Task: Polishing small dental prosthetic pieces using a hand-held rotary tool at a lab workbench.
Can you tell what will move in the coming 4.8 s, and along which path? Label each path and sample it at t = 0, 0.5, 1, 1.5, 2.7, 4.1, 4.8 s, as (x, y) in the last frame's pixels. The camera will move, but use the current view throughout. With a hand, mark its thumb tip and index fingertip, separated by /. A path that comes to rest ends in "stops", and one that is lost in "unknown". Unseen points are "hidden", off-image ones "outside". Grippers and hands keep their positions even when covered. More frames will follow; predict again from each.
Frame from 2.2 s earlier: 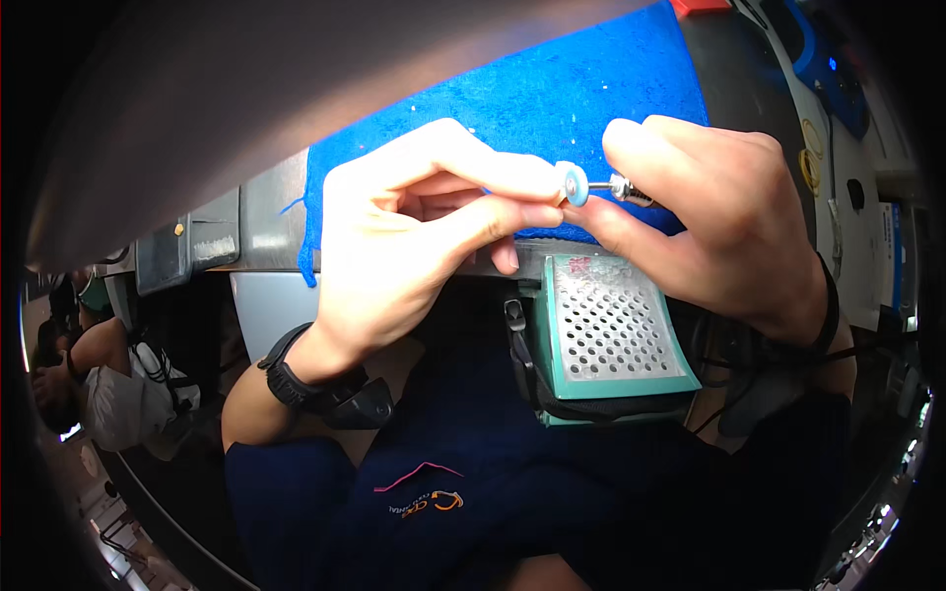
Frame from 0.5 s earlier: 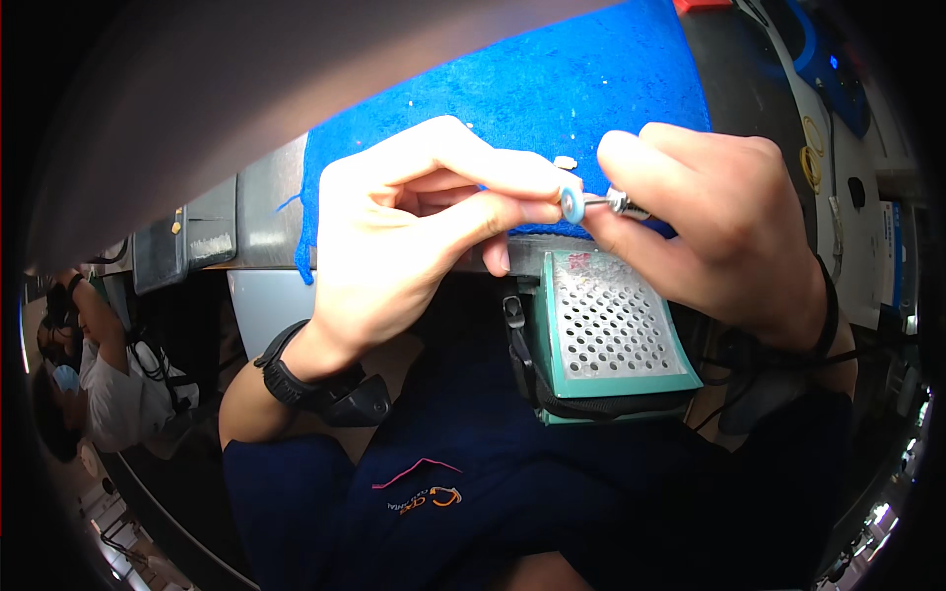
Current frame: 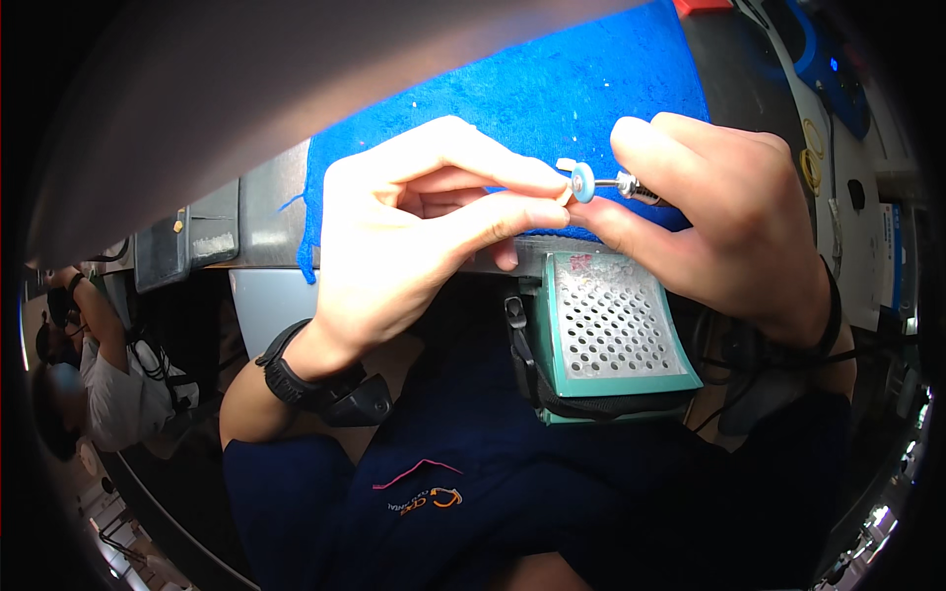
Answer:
rotary handpiece with blue polishing wheel: (633, 186) (626, 197) (624, 202) (628, 190) (639, 185) (636, 209) (632, 204)
right hand: (609, 210)/(633, 159) (614, 213)/(633, 170) (624, 211)/(635, 173) (611, 209)/(635, 160) (619, 195)/(647, 164) (630, 219)/(646, 190) (619, 215)/(643, 175)

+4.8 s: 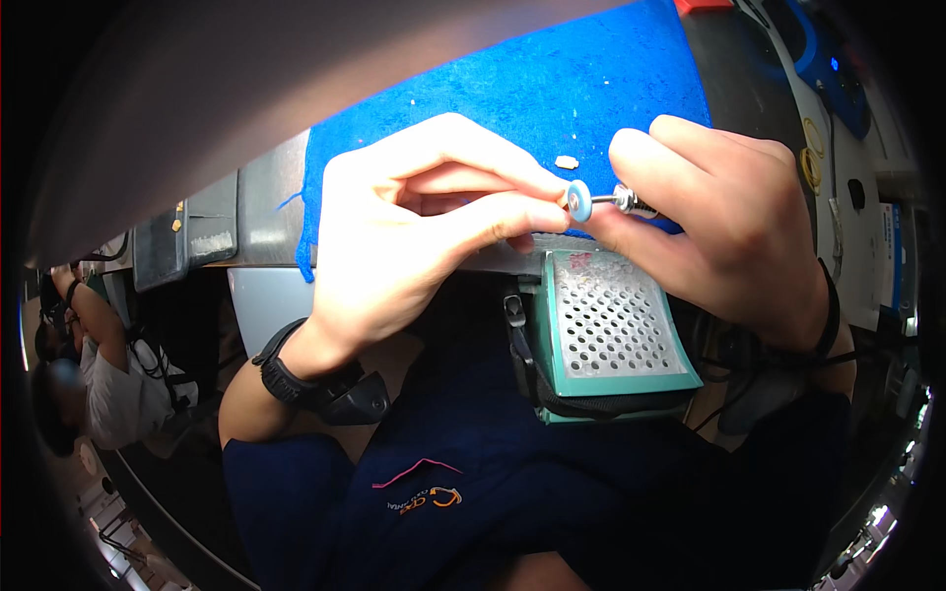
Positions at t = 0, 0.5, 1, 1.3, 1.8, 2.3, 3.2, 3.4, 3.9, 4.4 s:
rotary handpiece with blue polishing wheel: (628, 199) (626, 203) (629, 187) (624, 194) (621, 204) (628, 174) (616, 181) (616, 183) (624, 190) (617, 194)
small ivory dental crown: (563, 199) (561, 201) (561, 195) (557, 199) (553, 198) (541, 185) (547, 191) (548, 193) (559, 194) (550, 193)
left hand: (531, 208)/(533, 178) (527, 205)/(530, 178) (525, 208)/(529, 176) (523, 208)/(525, 177) (518, 207)/(522, 176) (523, 203)/(519, 155) (519, 205)/(515, 170) (514, 203)/(514, 176) (521, 196)/(521, 179) (515, 189)/(515, 172)
right hand: (615, 212)/(639, 170) (617, 213)/(635, 177) (609, 209)/(637, 166) (617, 211)/(634, 170) (611, 212)/(632, 173) (595, 190)/(633, 160) (601, 200)/(629, 158) (602, 202)/(623, 158) (616, 209)/(633, 170) (611, 208)/(627, 174)

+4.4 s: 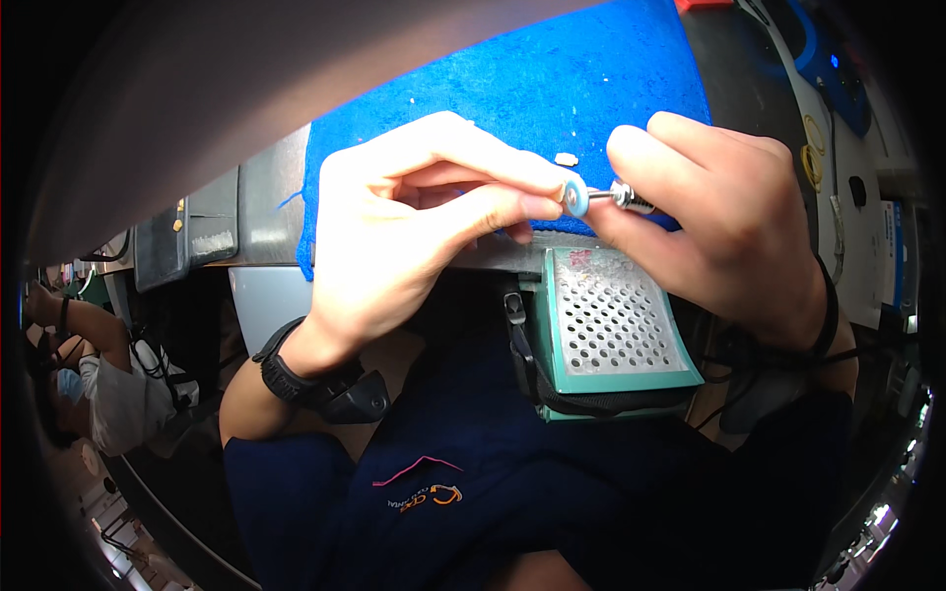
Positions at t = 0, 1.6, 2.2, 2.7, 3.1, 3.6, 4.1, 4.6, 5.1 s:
rotary handpiece with blue polishing wheel: (625, 197) (636, 186) (631, 196) (627, 203) (647, 182) (637, 185) (644, 175) (627, 179) (629, 180)
left hand: (526, 192)/(526, 176) (540, 204)/(536, 168) (536, 206)/(539, 177) (527, 206)/(533, 177) (534, 207)/(539, 159) (531, 206)/(529, 158) (531, 196)/(528, 149) (534, 200)/(531, 167) (533, 199)/(530, 167)
right hand: (619, 210)/(636, 178) (613, 207)/(647, 166) (622, 208)/(639, 174) (609, 212)/(634, 176) (611, 192)/(652, 171) (611, 198)/(647, 171) (608, 194)/(653, 170) (598, 214)/(641, 170) (603, 213)/(638, 172)

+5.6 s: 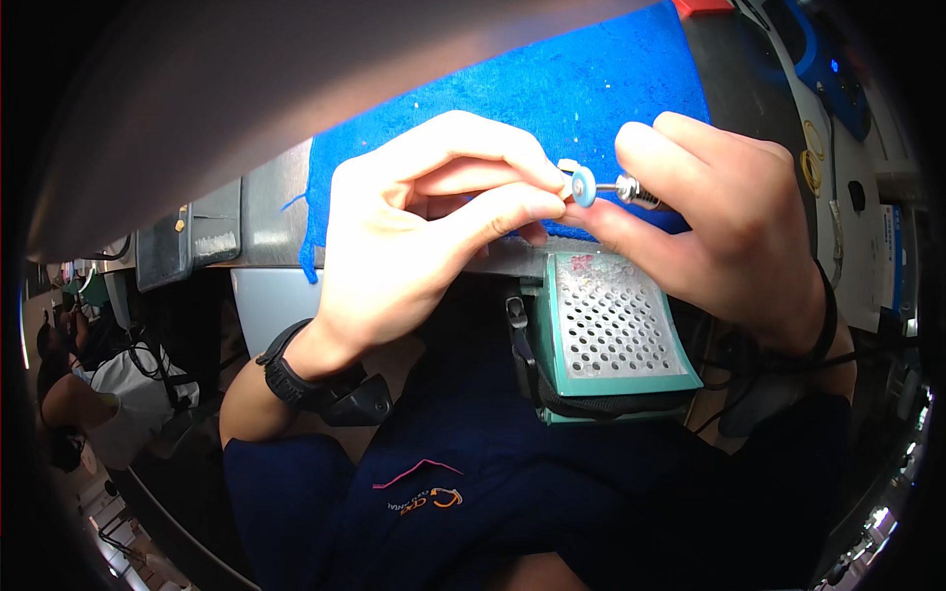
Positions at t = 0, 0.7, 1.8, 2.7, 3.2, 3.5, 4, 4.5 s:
rotary handpiece with blue polishing wheel: (631, 191) (631, 196) hidden (648, 171) (664, 181) (664, 190) (653, 182) (640, 187)
left hand: (534, 201)/(534, 173) (534, 200)/(538, 168) (536, 201)/(543, 173) (529, 199)/(536, 173) (550, 209)/(551, 173) (558, 223)/(553, 166) (544, 210)/(535, 171) (530, 214)/(533, 189)

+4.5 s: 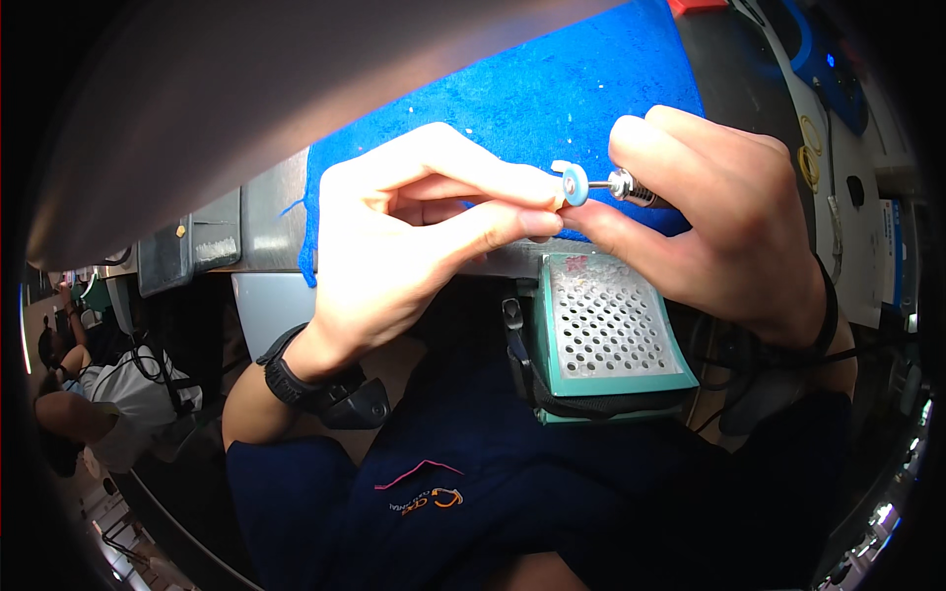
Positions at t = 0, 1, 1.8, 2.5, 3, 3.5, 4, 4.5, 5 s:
left hand: (514, 215)/(514, 191) (510, 206)/(506, 185) (512, 200)/(508, 179) (514, 214)/(513, 185) (503, 204)/(505, 184) (533, 216)/(538, 163) (531, 217)/(518, 174) (528, 218)/(519, 191) (513, 212)/(513, 195)

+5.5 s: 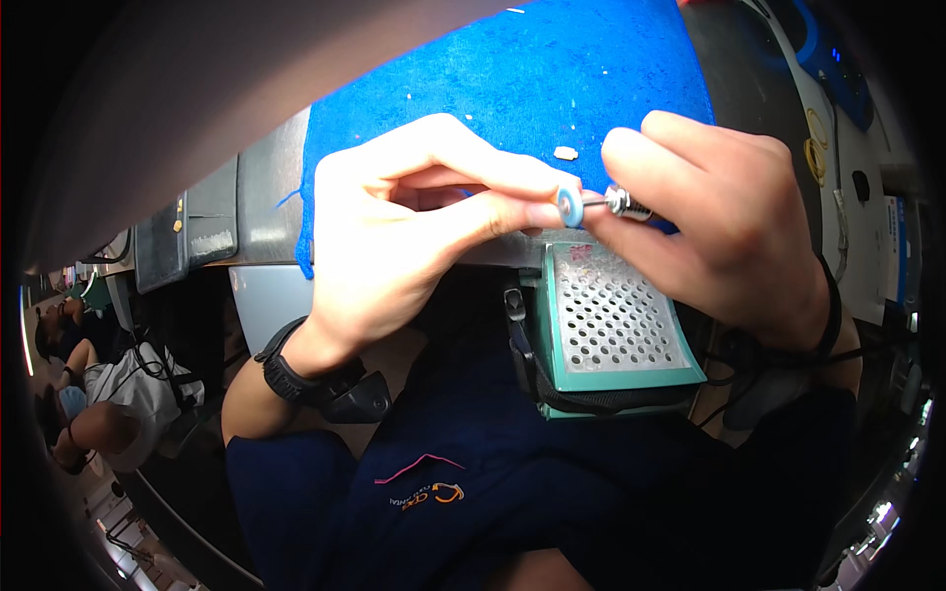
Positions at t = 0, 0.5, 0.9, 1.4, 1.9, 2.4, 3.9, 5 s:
rotary handpiece with blue polishing wheel: (621, 201) (637, 209) (643, 190) (636, 184) (627, 201) (630, 200) (634, 177) (641, 174)
small ivory dental crown: (557, 199) (576, 207) (578, 199) (566, 194) (560, 196) (562, 196) (567, 188) (563, 184)
left hand: (520, 197)/(521, 186) (537, 202)/(539, 191) (531, 202)/(533, 191) (528, 198)/(525, 179) (532, 203)/(522, 178) (530, 202)/(527, 177) (537, 205)/(532, 174) (534, 202)/(536, 160)
right hand: (619, 210)/(633, 174) (631, 218)/(648, 183) (640, 209)/(653, 172) (622, 200)/(650, 170) (616, 210)/(641, 177) (615, 210)/(642, 176) (622, 198)/(646, 159) (617, 189)/(648, 158)

